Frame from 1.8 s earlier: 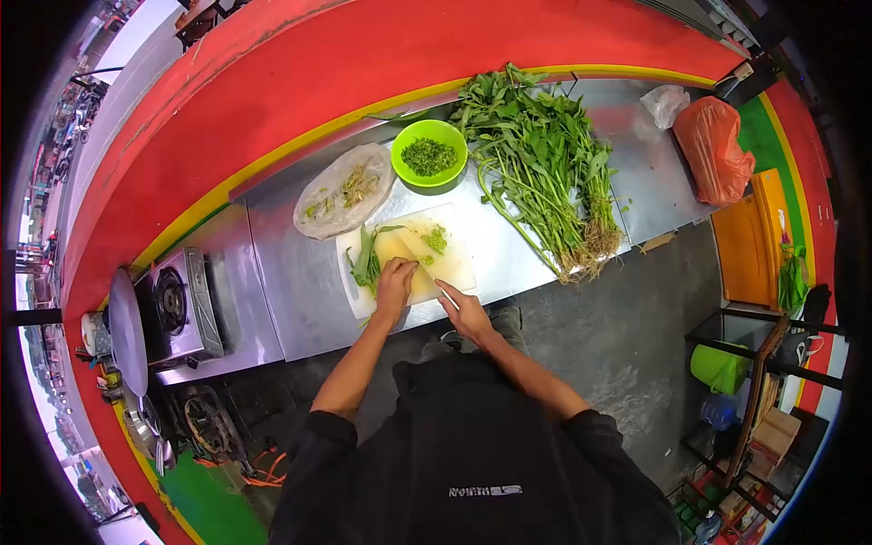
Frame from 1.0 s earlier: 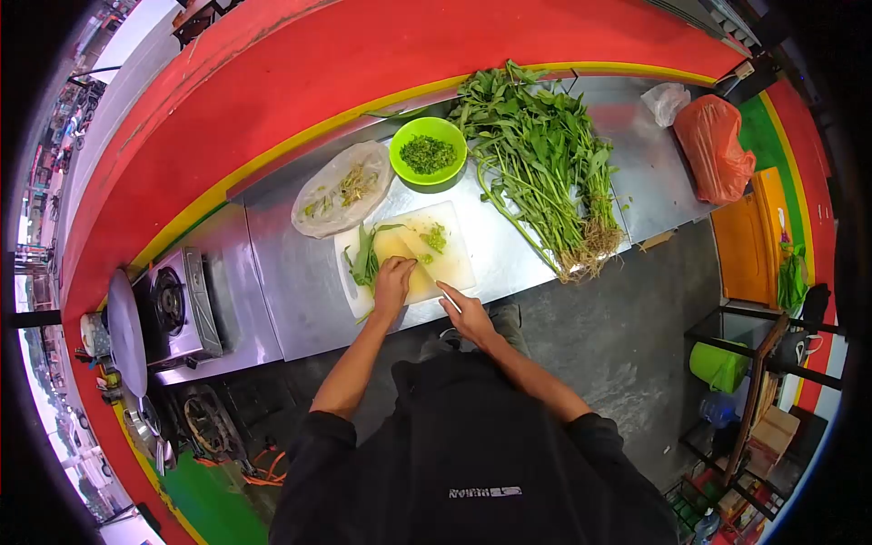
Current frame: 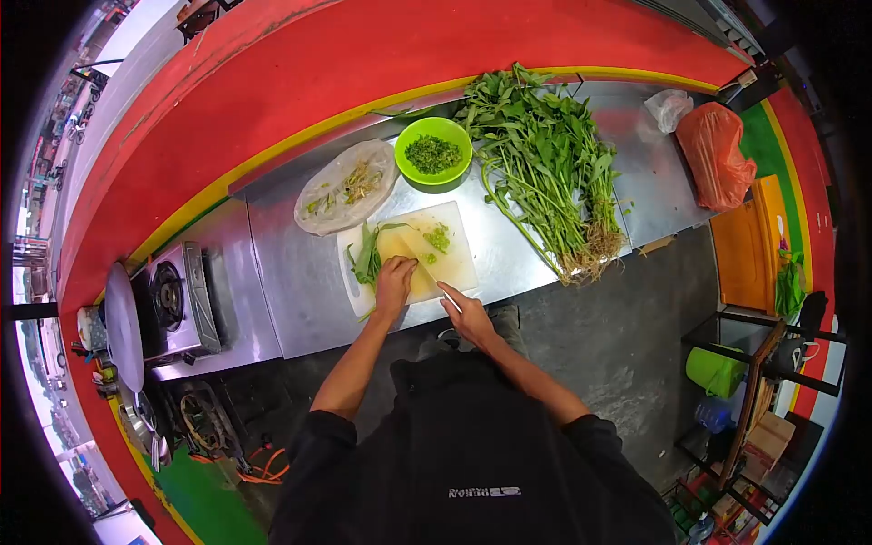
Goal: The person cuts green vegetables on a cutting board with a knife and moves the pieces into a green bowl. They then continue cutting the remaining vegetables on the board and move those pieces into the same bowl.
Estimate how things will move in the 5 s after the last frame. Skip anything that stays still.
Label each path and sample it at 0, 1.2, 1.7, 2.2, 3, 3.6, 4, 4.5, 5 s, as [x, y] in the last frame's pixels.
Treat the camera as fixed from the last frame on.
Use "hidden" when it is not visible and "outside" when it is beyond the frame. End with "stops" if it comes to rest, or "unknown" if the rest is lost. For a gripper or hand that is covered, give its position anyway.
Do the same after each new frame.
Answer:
long green vegetable stem: [373, 312] [415, 263] stops

